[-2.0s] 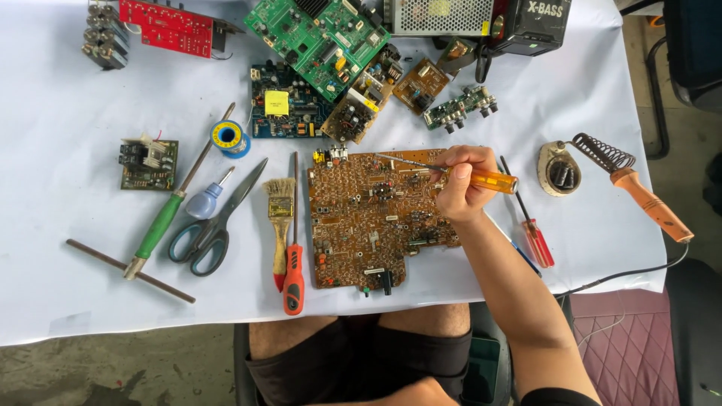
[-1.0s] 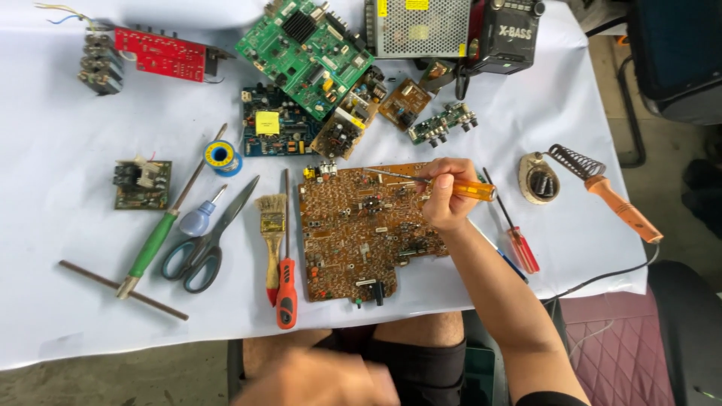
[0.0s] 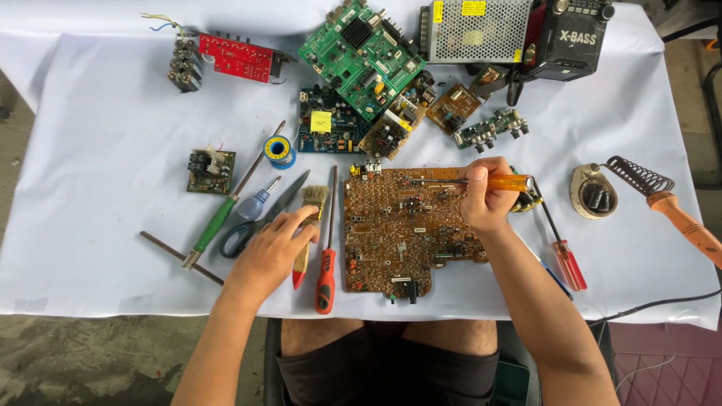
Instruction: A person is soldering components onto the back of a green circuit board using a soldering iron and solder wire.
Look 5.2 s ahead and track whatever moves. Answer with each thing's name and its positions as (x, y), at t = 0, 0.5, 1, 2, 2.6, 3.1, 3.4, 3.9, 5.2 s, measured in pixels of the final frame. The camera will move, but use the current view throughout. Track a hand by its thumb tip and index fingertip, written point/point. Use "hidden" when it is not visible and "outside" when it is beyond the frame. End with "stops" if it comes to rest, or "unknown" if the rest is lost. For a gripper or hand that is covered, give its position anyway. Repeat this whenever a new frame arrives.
orange-handled screwdriver: (468, 182) (475, 179) (493, 182) (515, 178) (493, 181) (496, 182) (497, 181) (492, 193) (485, 189)
wooden paintbrush with red tip: (307, 233) (337, 183) (392, 175) (412, 182) (402, 178) (403, 177) (405, 205) (403, 198) (399, 197)
left hand: (295, 243)/(307, 243) (350, 188)/(347, 184) (397, 177)/(398, 170) (414, 189)/(418, 183) (409, 183)/(412, 178) (407, 184)/(409, 179) (412, 209)/(414, 206) (413, 201)/(409, 199) (408, 201)/(409, 198)
right hand: (483, 168)/(472, 177) (493, 173)/(480, 173) (509, 173)/(496, 174) (548, 169)/(529, 170) (504, 160)/(498, 161) (507, 161)/(501, 157) (511, 162)/(504, 157) (508, 177)/(499, 167) (499, 171)/(490, 162)

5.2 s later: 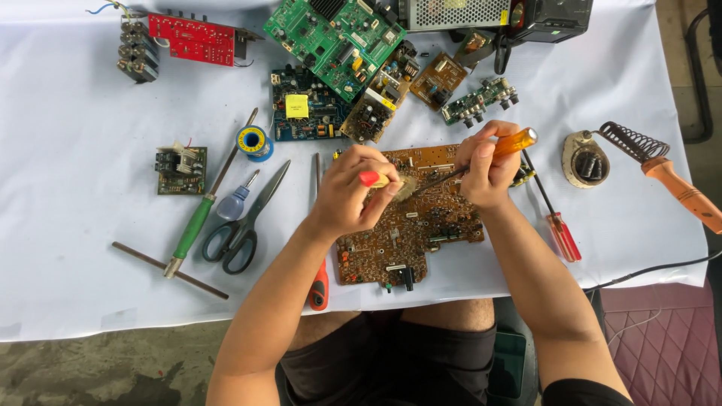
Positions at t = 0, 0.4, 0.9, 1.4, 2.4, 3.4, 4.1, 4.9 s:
orange-handled screwdriver: (476, 165) (475, 162) (501, 148) (505, 147) (509, 149) (506, 150) stops
wooden paintbrush with red tip: (387, 183) (402, 201) (400, 184) (410, 193) (413, 195) (410, 186) stops
left hand: (396, 186)/(397, 182) (411, 200)/(409, 199) (409, 193)/(407, 184) (418, 200)/(423, 190) (419, 200)/(426, 191) (419, 192)/(421, 188) stops
right hand: (490, 145)/(479, 135) (486, 131)/(475, 128) (522, 125)/(509, 120) (538, 121)/(526, 116) (545, 124)/(532, 119) (541, 124)/(528, 120) stops

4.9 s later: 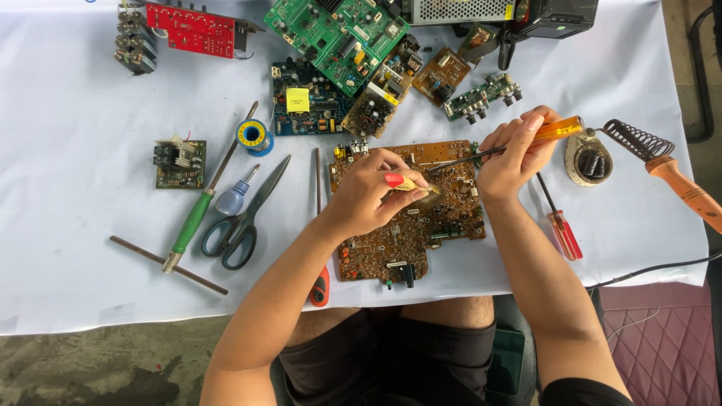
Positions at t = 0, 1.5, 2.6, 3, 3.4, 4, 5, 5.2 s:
orange-handled screwdriver: (507, 147) (505, 148) (509, 152) (507, 151) (462, 168) (458, 168) (468, 158) (462, 157)
wooden paintbrush with red tip: (411, 185) (402, 181) (381, 180) (389, 178) (376, 178) (353, 161) (337, 147) (337, 142)
left hand: (419, 193)/(420, 189) (409, 183)/(408, 179) (394, 184)/(393, 176) (397, 190)/(384, 196) (389, 178)/(379, 189) (365, 153)/(358, 170) (347, 137)/(346, 144) (349, 137)/(347, 145)
right hand: (542, 124)/(529, 118) (536, 125)/(524, 118) (547, 129)/(534, 121) (542, 133)/(528, 121) (478, 147)/(459, 136) (474, 152)/(460, 141) (491, 153)/(482, 134) (483, 153)/(476, 135)

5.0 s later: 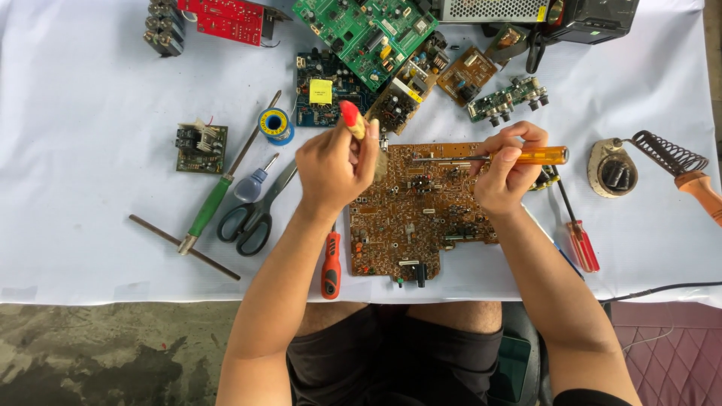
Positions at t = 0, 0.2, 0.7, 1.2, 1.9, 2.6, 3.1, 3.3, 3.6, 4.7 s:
orange-handled screwdriver: (493, 158) (486, 157) (489, 156) (492, 158) (499, 157) (509, 158) (508, 157) (509, 159) (510, 162) (515, 166)
wooden paintbrush with red tip: (363, 138) (362, 134) (376, 132) (359, 122) (339, 123) (320, 209) (320, 225) stops
left hand: (374, 129)/(371, 136) (375, 129)/(372, 137) (388, 129)/(382, 134) (374, 120)/(366, 132) (355, 117)/(346, 133) (305, 257)/(335, 214) (469, 383)/(517, 394) (492, 385)/(543, 395) (504, 401)/outside outside
right hand: (518, 155)/(509, 135) (509, 154)/(503, 135) (513, 156)/(505, 135) (512, 156)/(506, 136) (516, 156)/(508, 136) (524, 156)/(517, 140) (532, 154)/(523, 137) (536, 161)/(529, 137) (537, 164)/(529, 139) (543, 169)/(531, 141)

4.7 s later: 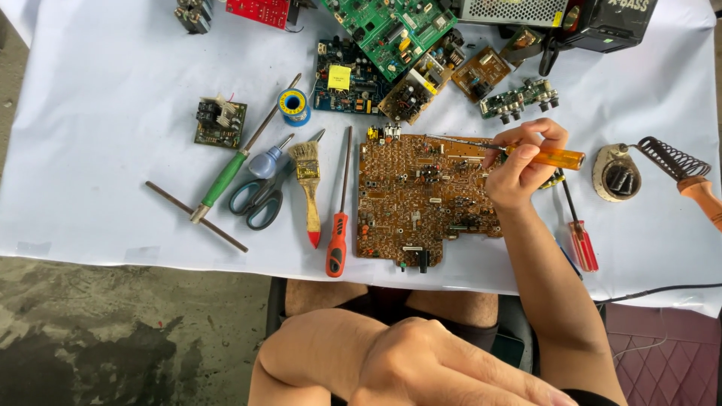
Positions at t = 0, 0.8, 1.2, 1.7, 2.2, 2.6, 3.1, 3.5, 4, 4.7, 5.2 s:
orange-handled screwdriver: (508, 149) (503, 146) (507, 146) (504, 147) (500, 148) (496, 146) (480, 146) (493, 144) (510, 148) (520, 148) (530, 148)
wooden paintbrush with red tip: (310, 191) (310, 191) (310, 191) (322, 192) (324, 167) (389, 114) (394, 121) (400, 125) (418, 132) (417, 134) (446, 149)
left hand: (453, 356)/(504, 373) (453, 368)/(506, 389) (358, 212)/(387, 186) (304, 208)/(331, 206) (320, 176)/(325, 179) (394, 102)/(393, 96) (401, 111)/(398, 106) (409, 117)/(408, 111) (421, 128)/(423, 124) (421, 129)/(422, 125) (446, 154)/(450, 151)
right hand: (534, 151)/(525, 126) (528, 147)/(524, 126) (530, 146)/(528, 127) (524, 146)/(521, 128) (518, 147)/(516, 129) (515, 142)/(507, 127) (472, 142)/(466, 135) (497, 138)/(486, 137) (520, 137)/(502, 142) (541, 135)/(515, 144) (558, 126)/(526, 141)

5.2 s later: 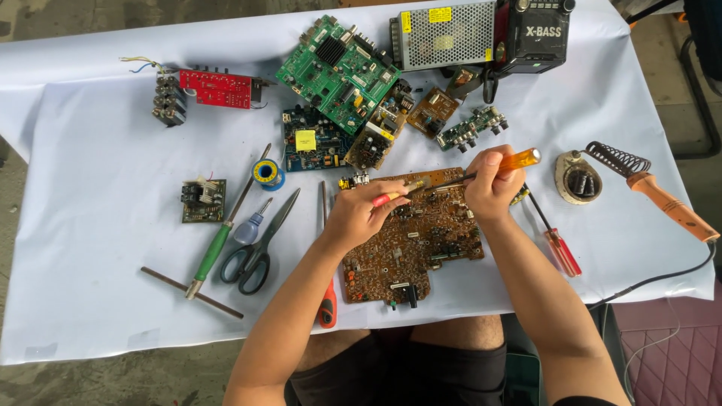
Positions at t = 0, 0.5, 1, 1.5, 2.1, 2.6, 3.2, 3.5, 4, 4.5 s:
orange-handled screwdriver: (482, 174) (485, 172) (484, 171) (483, 171) (479, 172) (468, 177) (453, 170) (448, 170) stops
wooden paintbrush with red tip: (398, 193) (390, 183) (391, 183) (385, 183) (381, 187) (370, 183) (318, 166) (286, 238) (288, 256) (294, 256)
left hand: (402, 196)/(405, 193) (394, 187)/(394, 177) (394, 186)/(393, 178) (391, 187)/(391, 179) (385, 189)/(384, 181) (374, 184)/(377, 180) (328, 170)/(328, 163) (291, 249)/(300, 241) (305, 276)/(304, 255) (303, 295)/(304, 263)
right hand: (500, 152)/(478, 168) (503, 151)/(480, 170) (503, 150)/(481, 168) (507, 149)/(483, 166) (502, 151)/(480, 169) (484, 160)/(467, 173) (467, 163)/(454, 166) (461, 164)/(447, 162) (453, 161)/(443, 161) (455, 160)/(444, 159)

